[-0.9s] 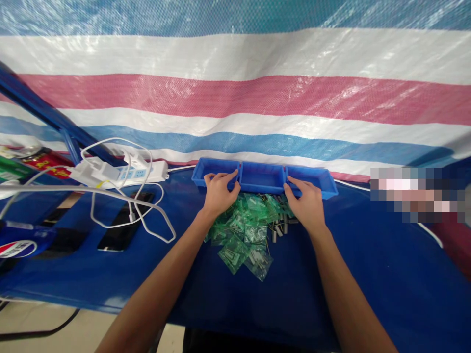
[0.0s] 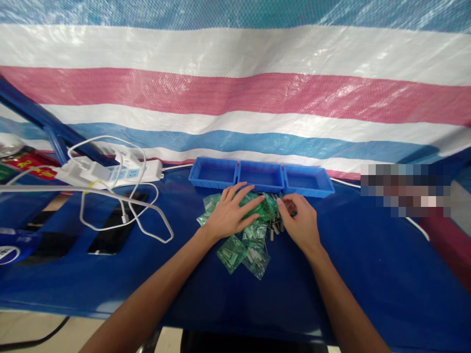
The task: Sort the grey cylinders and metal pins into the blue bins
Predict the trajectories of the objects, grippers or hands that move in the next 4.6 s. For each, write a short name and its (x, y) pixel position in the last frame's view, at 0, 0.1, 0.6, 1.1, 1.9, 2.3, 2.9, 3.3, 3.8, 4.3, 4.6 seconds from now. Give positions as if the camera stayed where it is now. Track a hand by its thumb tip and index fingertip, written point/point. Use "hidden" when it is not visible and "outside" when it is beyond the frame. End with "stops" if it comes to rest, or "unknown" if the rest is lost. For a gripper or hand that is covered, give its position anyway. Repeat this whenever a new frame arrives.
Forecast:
pile of green plastic bags: (241, 233) (242, 234) (240, 221) (241, 220) (237, 217) stops
left hand: (256, 217)/(264, 199) (256, 213)/(265, 199) (248, 234)/(258, 220) (246, 229)/(258, 216) (262, 223)/(258, 203) (249, 189)/(253, 191) (250, 200)/(253, 201) (257, 207)/(260, 207) (259, 210)/(264, 209) (258, 207)/(262, 203) (257, 202)/(258, 187)
right hand: (281, 200)/(283, 205) (279, 207)/(284, 213) (256, 263)/(268, 250) (273, 246)/(277, 250) (276, 200)/(274, 199) (300, 194)/(308, 214) (279, 200)/(282, 206) (269, 199)/(274, 199) (268, 200)/(272, 200) (274, 196)/(271, 199) (282, 197)/(280, 199)

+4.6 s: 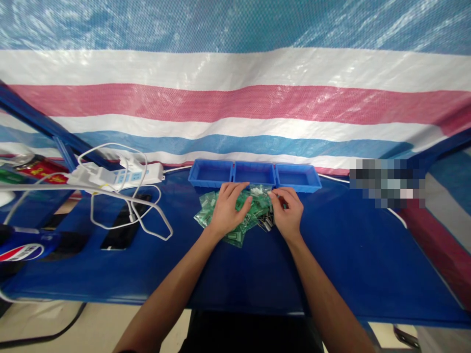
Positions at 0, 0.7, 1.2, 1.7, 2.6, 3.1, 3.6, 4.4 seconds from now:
small green plastic bag: (257, 191) (235, 189) (195, 201) (195, 201) (195, 201) (195, 201) (195, 201) hidden
small green plastic bag: hidden hidden (279, 204) (273, 204) (271, 190) (264, 196) (256, 198) (207, 177)
left hand: (249, 198)/(250, 184) (233, 188)/(229, 181) (219, 181)/(220, 176) (240, 196)/(244, 195) (248, 201)/(251, 201) (255, 209)/(254, 211) (253, 206)/(248, 213) (226, 187)/(230, 186)
right hand: (272, 192)/(270, 195) (277, 199)/(274, 195) (276, 205)/(271, 195) (272, 208)/(263, 194) (276, 198)/(275, 190) (269, 203)/(272, 195) (265, 206)/(267, 199) (282, 205)/(275, 193)

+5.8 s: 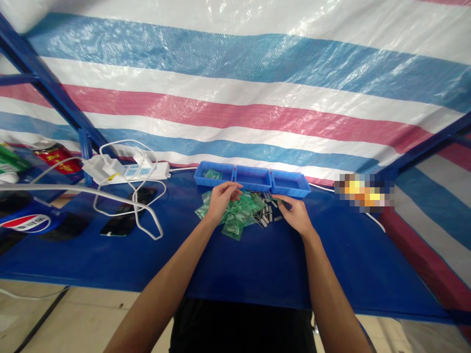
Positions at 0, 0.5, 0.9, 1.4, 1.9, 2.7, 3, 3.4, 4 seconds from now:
small green plastic bag: (276, 200) (262, 195) (256, 199) (256, 195) (249, 188) (215, 174) stops
left hand: (238, 187)/(242, 188) (255, 197)/(252, 193) (257, 202)/(244, 212) (253, 197)/(244, 211) (245, 190)/(240, 201) (248, 191)/(249, 195) (250, 194)/(251, 197) (250, 193)/(251, 197) (258, 205)/(251, 206)
right hand: (279, 202)/(272, 196) (265, 200)/(270, 191) (262, 200)/(266, 190) (264, 200)/(267, 191) (271, 197)/(270, 192) (258, 202)/(264, 197) (260, 201)/(262, 198) (274, 194)/(276, 194) (271, 199)/(273, 195)

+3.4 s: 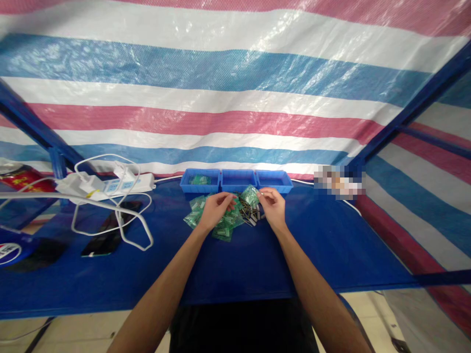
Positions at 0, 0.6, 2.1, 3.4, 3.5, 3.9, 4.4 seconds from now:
small green plastic bag: (250, 196) (248, 201) (202, 180) stops
small green plastic bag: hidden hidden (229, 204) (243, 196) (243, 197) (245, 198) (223, 183)
left hand: (235, 195)/(238, 199) (244, 205)/(238, 207) (234, 206)/(234, 197) (238, 197)/(237, 193) (240, 198)/(237, 191) (245, 203)/(242, 212) (222, 186)/(221, 198)
right hand: (258, 193)/(261, 193) (255, 199)/(257, 194) (263, 194)/(260, 194) (247, 202)/(246, 196) (247, 201)/(248, 199) (251, 200)/(253, 204) (257, 195)/(253, 199)

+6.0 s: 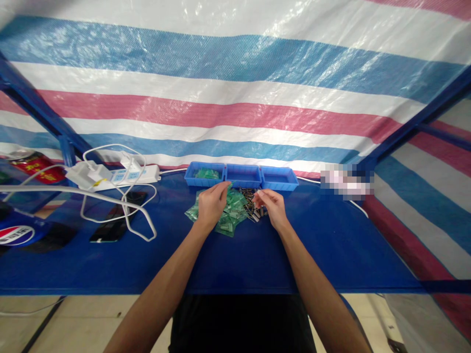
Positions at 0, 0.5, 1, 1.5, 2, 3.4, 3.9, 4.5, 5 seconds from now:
small green plastic bag: (227, 190) (246, 196) (249, 195) (236, 180) (204, 173) (204, 173) (204, 173) (204, 173) hidden
small green plastic bag: hidden hidden hidden hidden hidden (238, 200) (249, 196) (247, 198) (206, 173)
left hand: (227, 188)/(232, 184) (241, 189)/(240, 187) (251, 200)/(247, 207) (236, 185)/(234, 196) (217, 186)/(218, 185) (240, 176)/(238, 174) (248, 196)/(243, 198) (243, 197)/(238, 207) (217, 179)/(219, 185)
right hand: (259, 192)/(255, 195) (254, 197)/(254, 188) (257, 195)/(258, 194) (261, 191)/(258, 192) (263, 189)/(258, 191) (243, 204)/(244, 207) (256, 193)/(256, 196) (256, 193)/(255, 195) (259, 191)/(255, 192)

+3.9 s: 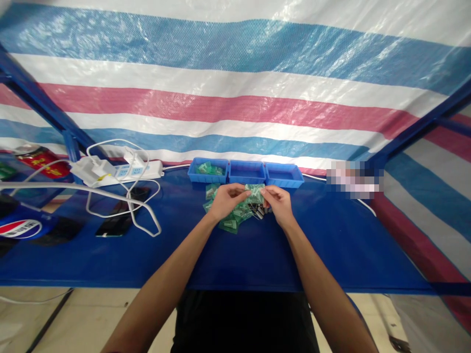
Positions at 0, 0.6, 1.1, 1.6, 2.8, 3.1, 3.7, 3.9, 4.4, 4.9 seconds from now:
small green plastic bag: (255, 193) (252, 195) (209, 169) (210, 169) (210, 169) (210, 169) hidden hidden hidden hidden
small green plastic bag: hidden hidden hidden (224, 191) (254, 193) (254, 193) (212, 168) stops
left hand: (253, 193)/(248, 195) (247, 194)/(242, 204) (221, 176)/(223, 182) (229, 195)/(230, 185) (255, 201)/(250, 208) (253, 200)/(249, 207) (226, 176)/(225, 178) (232, 188)/(231, 186) (226, 195)/(231, 182) (230, 183)/(234, 179)

